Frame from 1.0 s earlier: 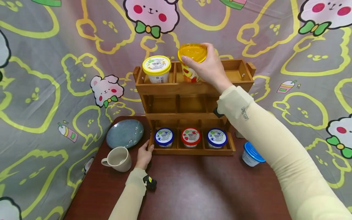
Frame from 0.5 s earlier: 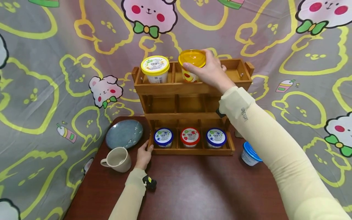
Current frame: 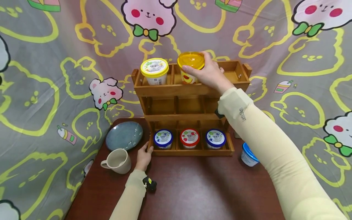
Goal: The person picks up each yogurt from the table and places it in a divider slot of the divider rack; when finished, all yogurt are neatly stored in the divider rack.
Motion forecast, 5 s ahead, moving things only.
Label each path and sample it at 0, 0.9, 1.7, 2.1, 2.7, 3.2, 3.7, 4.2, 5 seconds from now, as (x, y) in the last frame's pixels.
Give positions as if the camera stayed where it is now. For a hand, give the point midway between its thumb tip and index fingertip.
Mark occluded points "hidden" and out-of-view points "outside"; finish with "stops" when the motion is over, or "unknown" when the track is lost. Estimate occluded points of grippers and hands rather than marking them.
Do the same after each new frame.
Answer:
yogurt cup with translucent blue triangular lid: (250, 155) (250, 155) (250, 155) (255, 152) (256, 152) (256, 152) (276, 139) (294, 90) (243, 58)
right hand: (192, 58) (247, 81) (261, 145) (256, 146) (258, 146) (259, 146) (281, 132) (299, 80) (247, 43)

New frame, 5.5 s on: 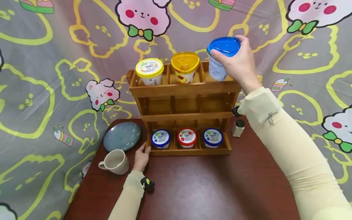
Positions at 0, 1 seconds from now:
right hand: (226, 42) (223, 52)

